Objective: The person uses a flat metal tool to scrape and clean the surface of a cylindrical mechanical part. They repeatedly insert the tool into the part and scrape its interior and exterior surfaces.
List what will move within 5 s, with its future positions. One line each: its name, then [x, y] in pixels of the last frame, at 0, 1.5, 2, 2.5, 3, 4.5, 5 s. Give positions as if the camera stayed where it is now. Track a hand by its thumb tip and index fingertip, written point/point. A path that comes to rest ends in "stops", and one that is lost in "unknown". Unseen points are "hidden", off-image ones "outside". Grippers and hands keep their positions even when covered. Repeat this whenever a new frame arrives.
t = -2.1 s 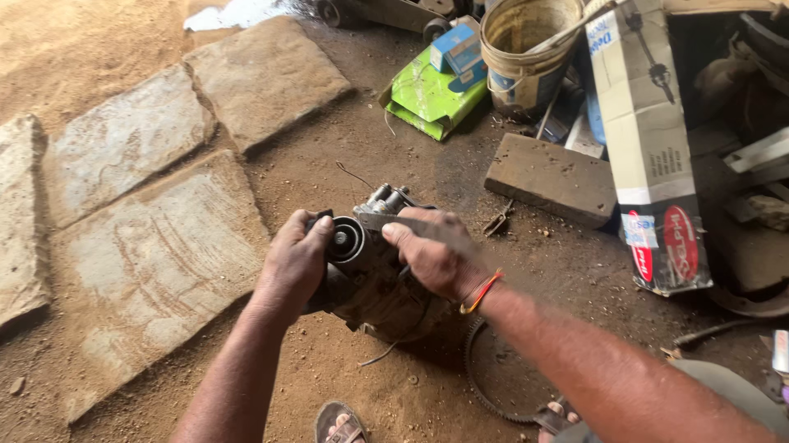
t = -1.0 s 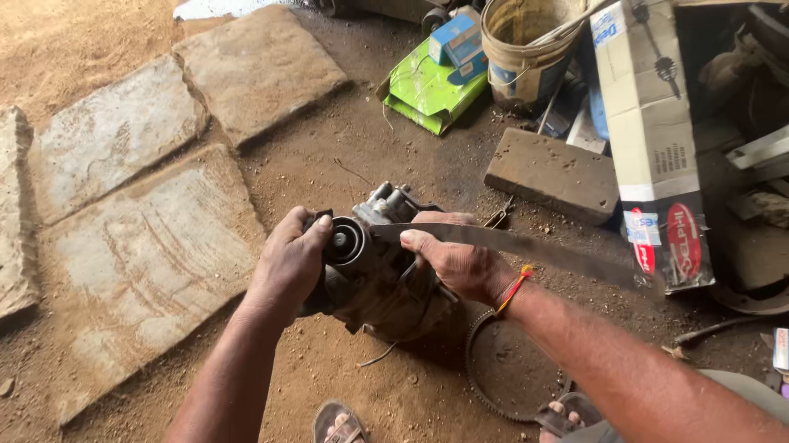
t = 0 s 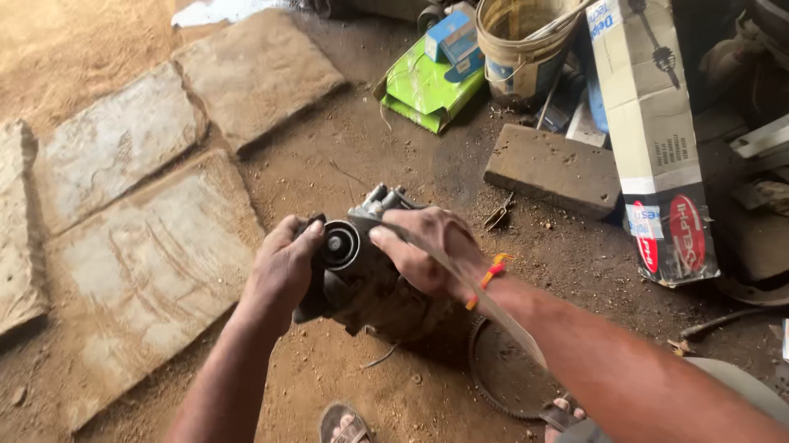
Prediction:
flat metal hacksaw blade: [456, 273] [518, 261] [543, 235] [557, 286] [518, 187] [492, 159] [475, 212]
left hand: [318, 221]/[325, 233] [304, 220]/[309, 236] [358, 227]/[349, 242] [342, 217]/[340, 239] [321, 223]/[322, 237] stops
right hand: [379, 232]/[385, 236] [419, 222]/[432, 250] [388, 243]/[398, 271] [360, 268]/[356, 243] [381, 240]/[387, 227] [370, 222]/[372, 215] [358, 225]/[356, 214]

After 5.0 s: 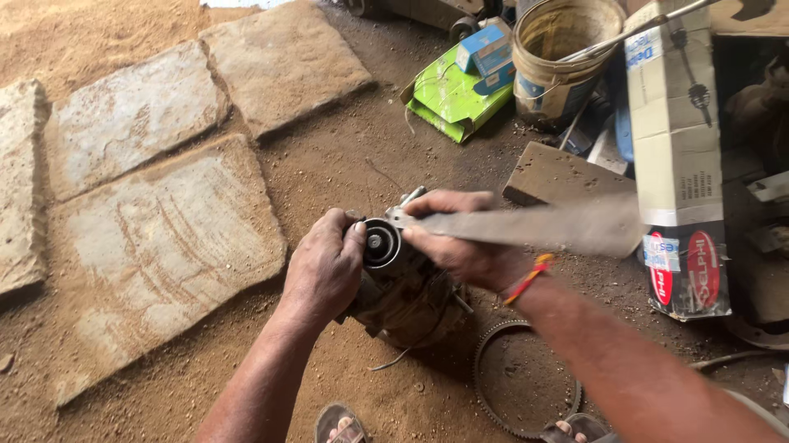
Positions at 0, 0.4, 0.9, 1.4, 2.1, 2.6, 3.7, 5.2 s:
flat metal hacksaw blade: [524, 226] [511, 244] [536, 216] [564, 218] [586, 313] [547, 314] [552, 288] [580, 245]
right hand: [402, 226]/[399, 214] [403, 230]/[405, 210] [414, 227]/[414, 211] [430, 238]/[430, 223] [437, 256]/[438, 240] [436, 251]/[436, 244] [433, 243]/[439, 238] [434, 233]/[436, 233]

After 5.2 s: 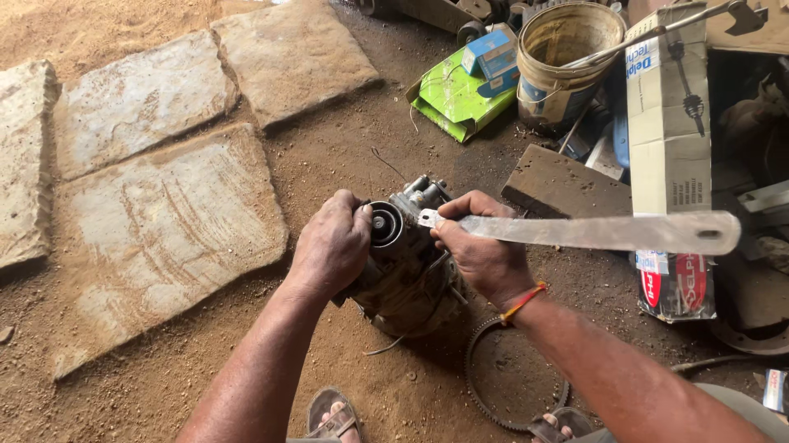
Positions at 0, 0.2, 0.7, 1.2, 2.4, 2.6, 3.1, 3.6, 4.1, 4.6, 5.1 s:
flat metal hacksaw blade: [573, 234] [578, 208] [512, 295] [571, 286] [529, 290] [496, 307] [540, 290] [531, 291] [557, 259] [505, 257] [544, 274]
right hand: [436, 219]/[437, 219] [435, 208]/[434, 204] [435, 222]/[433, 213] [441, 227]/[443, 216] [432, 222]/[434, 213] [434, 225]/[435, 215] [441, 223]/[444, 212] [426, 222]/[426, 209] [436, 213]/[427, 206] [425, 217]/[414, 205] [431, 221]/[419, 210]

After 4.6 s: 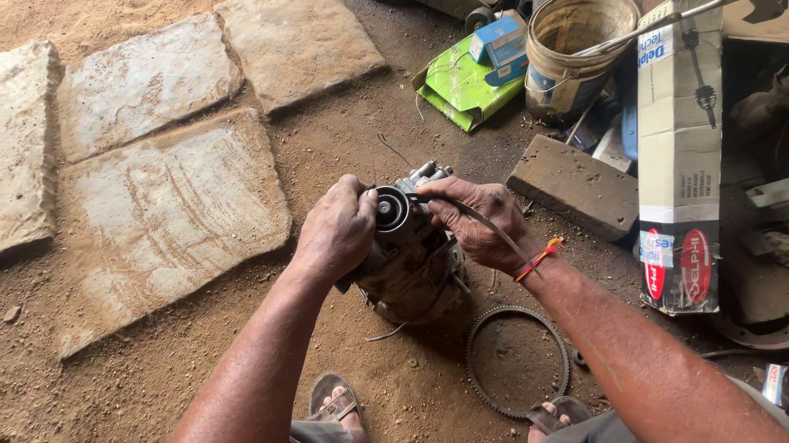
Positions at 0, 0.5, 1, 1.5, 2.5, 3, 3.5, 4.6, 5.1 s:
flat metal hacksaw blade: [512, 246] [550, 263] [524, 285] [542, 233] [567, 261] [474, 194] [534, 187] [500, 119] [492, 95]
right hand: [431, 205]/[419, 193] [437, 209]/[425, 197] [440, 218]/[428, 212] [427, 200]/[413, 192] [515, 183]/[495, 146] [480, 202]/[464, 171] [412, 186]/[421, 182] [411, 173]/[429, 186] [388, 184]/[404, 187]

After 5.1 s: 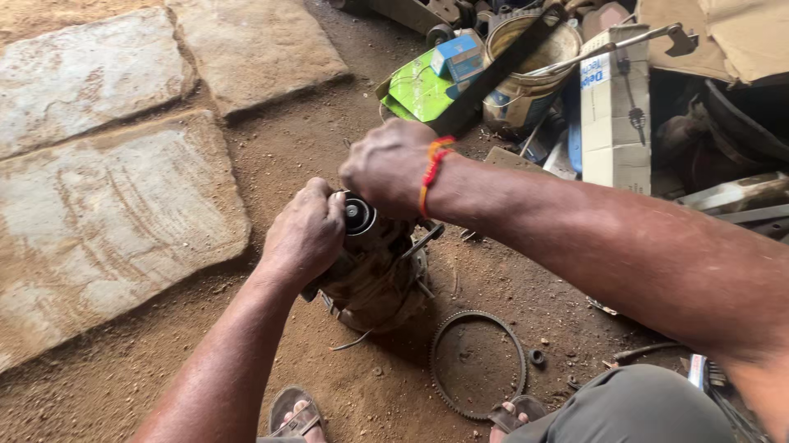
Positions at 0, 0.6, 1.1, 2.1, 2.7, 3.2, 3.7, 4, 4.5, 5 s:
flat metal hacksaw blade: [469, 101] [477, 110] [493, 144] [496, 149] [507, 187] [492, 175] [501, 182] [523, 213] [508, 249] [525, 265]
cylindrical metal gearbox housing: [372, 252] [370, 255] [371, 253] [375, 255] [376, 254] [378, 254] [376, 254] [376, 253] [367, 259] [387, 266]
right hand: [366, 184]/[381, 187] [373, 181]/[384, 183] [385, 194]/[402, 198] [380, 179]/[391, 186] [398, 196]/[401, 191] [385, 191]/[389, 182] [396, 200]/[405, 203] [407, 225]/[419, 234] [442, 246]/[436, 221] [464, 240]/[459, 201]

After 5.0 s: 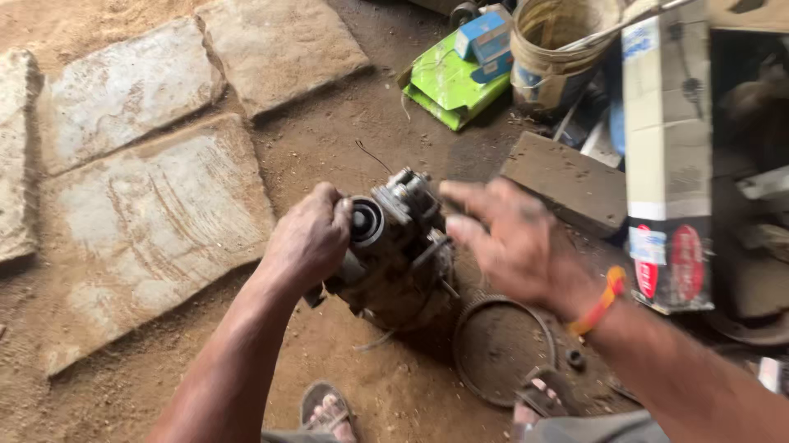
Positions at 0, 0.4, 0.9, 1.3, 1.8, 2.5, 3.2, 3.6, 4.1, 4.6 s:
flat metal hacksaw blade: [518, 246] [477, 303] [462, 303] [453, 295] [460, 292] [437, 286] [432, 291] [426, 295] [438, 310] [442, 305]
cylindrical metal gearbox housing: [390, 256] [389, 255] [376, 234] [375, 232] [379, 239] [375, 236] [374, 232] [376, 235] [374, 240] [373, 242]
left hand: [347, 200]/[339, 211] [349, 212]/[337, 228] [387, 246]/[378, 283] [404, 239]/[408, 254] [357, 234]/[342, 242] [365, 239]/[332, 183] [370, 254]/[344, 195] [360, 245]/[338, 190] stops
right hand: [459, 226]/[453, 190] [445, 277]/[432, 248] [428, 257]/[416, 254] [417, 247]/[405, 242] [415, 238]/[404, 228] [389, 232]/[379, 225] [397, 242]/[387, 240] [402, 259]/[393, 248] [402, 251]/[394, 238] [402, 231]/[393, 224]

